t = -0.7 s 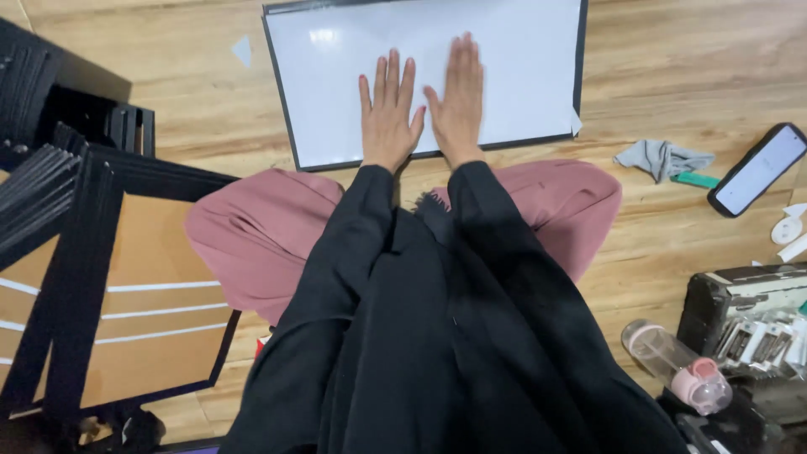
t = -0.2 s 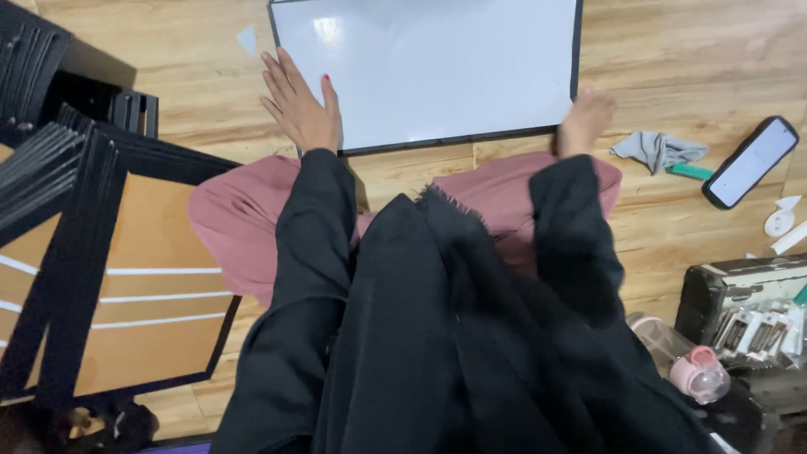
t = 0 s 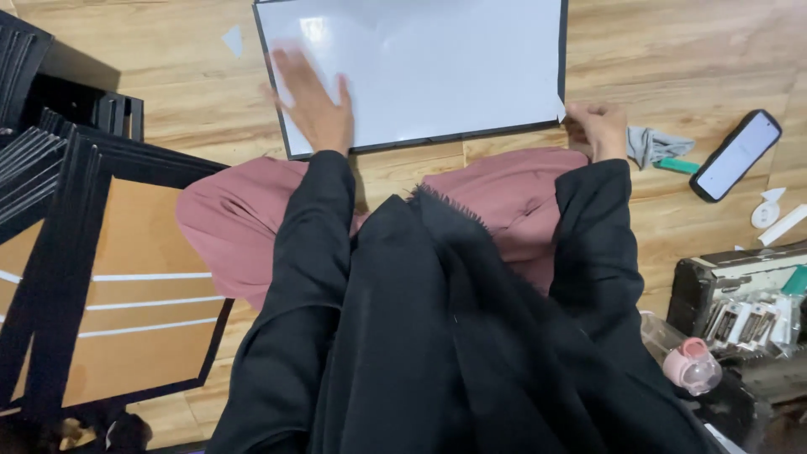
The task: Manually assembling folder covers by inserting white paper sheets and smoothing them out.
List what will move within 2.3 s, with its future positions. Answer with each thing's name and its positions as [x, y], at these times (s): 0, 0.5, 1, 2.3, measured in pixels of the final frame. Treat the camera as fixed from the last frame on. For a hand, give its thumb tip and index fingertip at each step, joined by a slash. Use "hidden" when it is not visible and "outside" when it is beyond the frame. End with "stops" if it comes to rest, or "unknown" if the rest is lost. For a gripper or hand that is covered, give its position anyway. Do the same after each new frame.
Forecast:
left hand: [339, 71]/[293, 48] [373, 87]/[344, 47] [374, 87]/[344, 47] [550, 99]/[557, 97]
right hand: [566, 104]/[575, 115] [588, 111]/[585, 112] [593, 110]/[585, 112] [566, 107]/[563, 106]

